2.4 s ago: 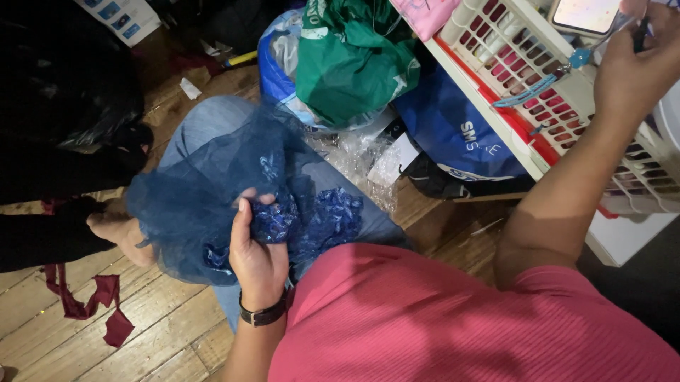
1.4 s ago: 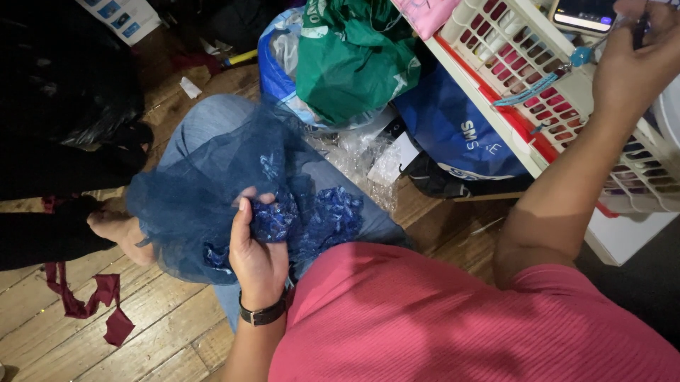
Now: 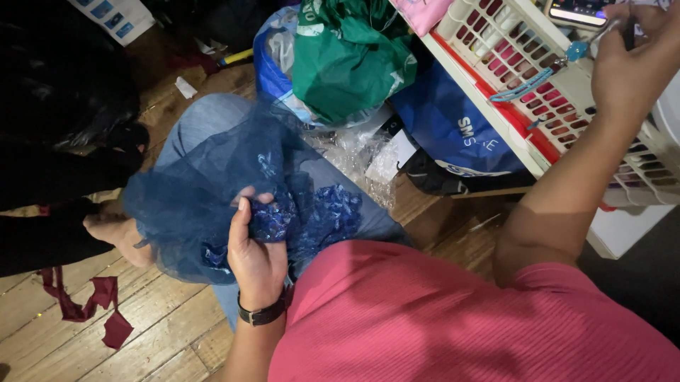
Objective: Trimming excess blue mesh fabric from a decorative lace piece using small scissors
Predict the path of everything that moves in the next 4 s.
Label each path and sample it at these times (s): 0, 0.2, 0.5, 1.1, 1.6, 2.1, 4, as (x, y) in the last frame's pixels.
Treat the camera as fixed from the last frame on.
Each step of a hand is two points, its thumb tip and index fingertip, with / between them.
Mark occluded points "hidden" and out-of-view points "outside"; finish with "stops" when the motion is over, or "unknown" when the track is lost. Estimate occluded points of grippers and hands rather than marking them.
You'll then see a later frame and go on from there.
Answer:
small black scissors: (629, 32) (627, 31) (630, 31) (636, 34) (627, 33) (616, 31) (675, 3)
right hand: (621, 26)/outside (619, 26)/outside (621, 31)/(632, 7) (626, 41)/(634, 14) (616, 35)/(626, 13) (607, 24)/outside outside/(661, 17)

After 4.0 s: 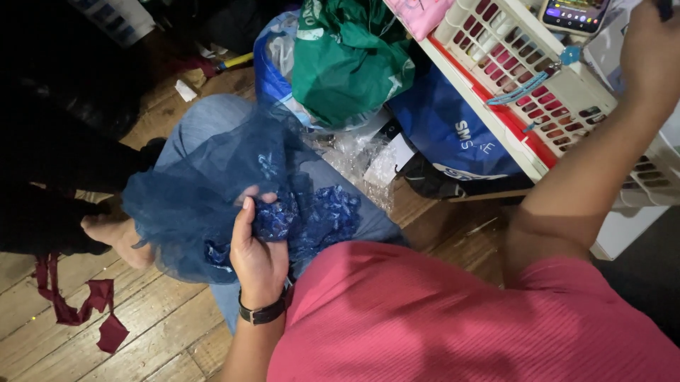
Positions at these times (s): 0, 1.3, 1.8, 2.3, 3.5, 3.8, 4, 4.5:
blue mesh fabric with sequined lace: (234, 199) (199, 220) (207, 205) (215, 196) (189, 207) (194, 203) (205, 192) (192, 209)
small black scissors: (664, 8) (271, 155) (226, 86) (259, 48) (304, 143) (294, 158) (298, 191) (264, 235)
left hand: (247, 203)/(253, 191) (156, 254)/(145, 209) (159, 245)/(149, 206) (216, 216)/(203, 190) (212, 201)/(197, 186) (229, 204)/(202, 182) (239, 192)/(241, 187) (229, 200)/(203, 180)
right hand: (655, 4)/(652, 22) (263, 177)/(238, 126) (218, 96)/(205, 76) (237, 51)/(235, 48) (298, 152)/(283, 136) (289, 171)/(274, 153) (282, 208)/(265, 193) (259, 230)/(234, 225)

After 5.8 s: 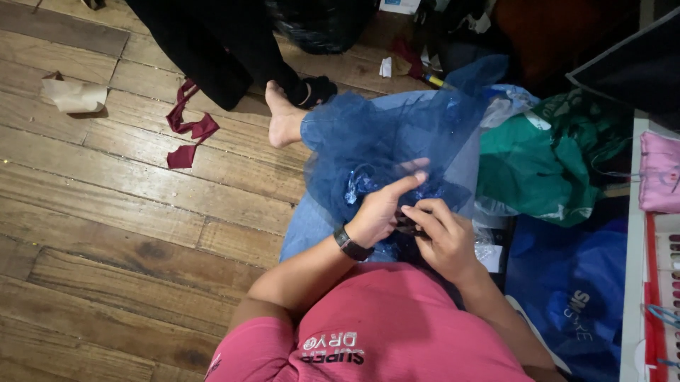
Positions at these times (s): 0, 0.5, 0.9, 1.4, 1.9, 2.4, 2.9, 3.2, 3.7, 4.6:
blue mesh fabric with sequined lace: (391, 157) (395, 156) (396, 157) (396, 158) (396, 157) (392, 162) (395, 168) stops
small black scissors: (408, 224) (413, 226) (460, 224) (474, 210) (477, 208) (484, 207) (486, 206) (464, 216) (447, 199) (448, 191)
left hand: (424, 161)/(420, 163) (411, 164)/(421, 156) (410, 166)/(421, 156) (411, 166)/(421, 156) (407, 164)/(418, 156) (409, 167)/(420, 158) (417, 173)/(427, 163) (424, 175)/(431, 165) (452, 165)/(441, 168) (446, 173)/(438, 174)
right hand: (418, 216)/(405, 209) (421, 219)/(409, 212) (444, 215)/(444, 204) (457, 204)/(467, 187) (459, 204)/(467, 186) (464, 202)/(480, 185) (482, 206)/(484, 187) (455, 214)/(456, 198) (449, 202)/(449, 195) (450, 196)/(449, 193)

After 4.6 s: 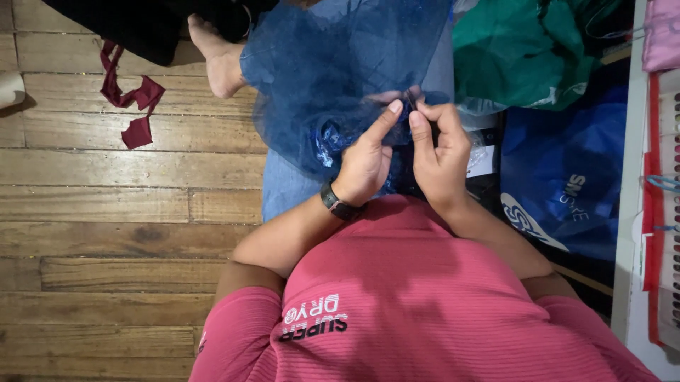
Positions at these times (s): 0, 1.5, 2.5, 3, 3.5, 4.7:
blue mesh fabric with sequined lace: (353, 93) (351, 100) (346, 103) (342, 105) stops
small black scissors: (416, 108) (421, 104) (411, 104) (410, 104) (407, 105) (395, 108)
left hand: (409, 87)/(403, 88) (410, 93)/(403, 88) (385, 129)/(375, 81) stops
right hand: (419, 113)/(418, 109) (429, 108)/(431, 111) (419, 106)/(427, 114) (418, 103)/(428, 112) (418, 103)/(432, 113) (402, 108)/(417, 115)

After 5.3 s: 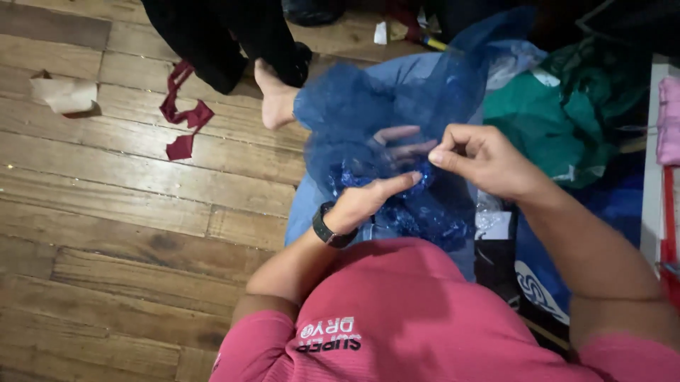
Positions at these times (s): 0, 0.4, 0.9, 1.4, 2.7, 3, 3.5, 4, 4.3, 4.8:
blue mesh fabric with sequined lace: (388, 140) (393, 141) (380, 139) (379, 144) (436, 124) (408, 143) (409, 139) (413, 143) (415, 140) (404, 133)
small black scissors: (427, 154) (428, 152) (434, 132) (453, 143) (596, 162) (524, 159) (516, 167) (525, 168) (538, 182) (486, 175)
left hand: (428, 178)/(420, 124) (428, 180)/(424, 123) (407, 164)/(397, 112) (404, 171)/(396, 113) (317, 47)/(360, 46) (433, 150)/(441, 126) (408, 111)/(413, 94) (425, 133)/(422, 100) (427, 128)/(421, 93) (431, 130)/(416, 83)
right hand: (431, 154)/(436, 156) (435, 154)/(441, 158) (441, 129)/(448, 137) (459, 146)/(452, 143) (572, 148)/(588, 144) (508, 150)/(515, 151) (509, 155)/(517, 151) (516, 156)/(519, 146) (520, 163)/(528, 162) (488, 156)/(484, 156)

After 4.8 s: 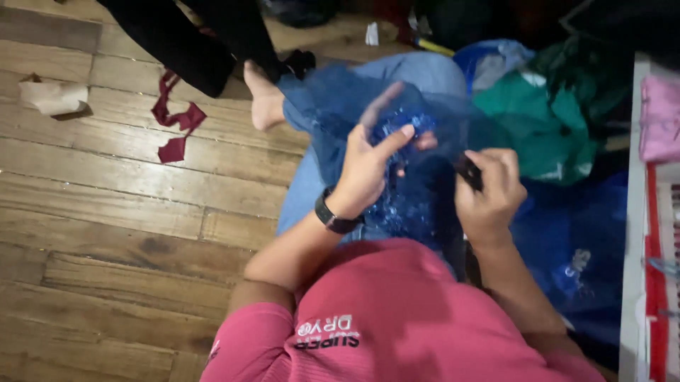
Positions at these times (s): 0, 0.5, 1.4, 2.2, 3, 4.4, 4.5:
blue mesh fabric with sequined lace: (388, 133) (389, 132) (399, 132) (398, 130) (381, 134) (375, 141) (374, 141)
small black scissors: (470, 173) (467, 168) (440, 171) (442, 162) (451, 159) (419, 159) (418, 158)
left hand: (414, 129)/(399, 83) (413, 130)/(407, 90) (407, 117)/(427, 86) (400, 114)/(411, 80) (396, 131)/(381, 97) (409, 150)/(387, 115) (411, 152)/(387, 117)
right hand: (472, 154)/(468, 155) (446, 164)/(464, 150) (449, 164)/(440, 165) (448, 173)/(446, 163) (456, 156)/(455, 147) (429, 159)/(421, 154) (430, 159)/(422, 154)

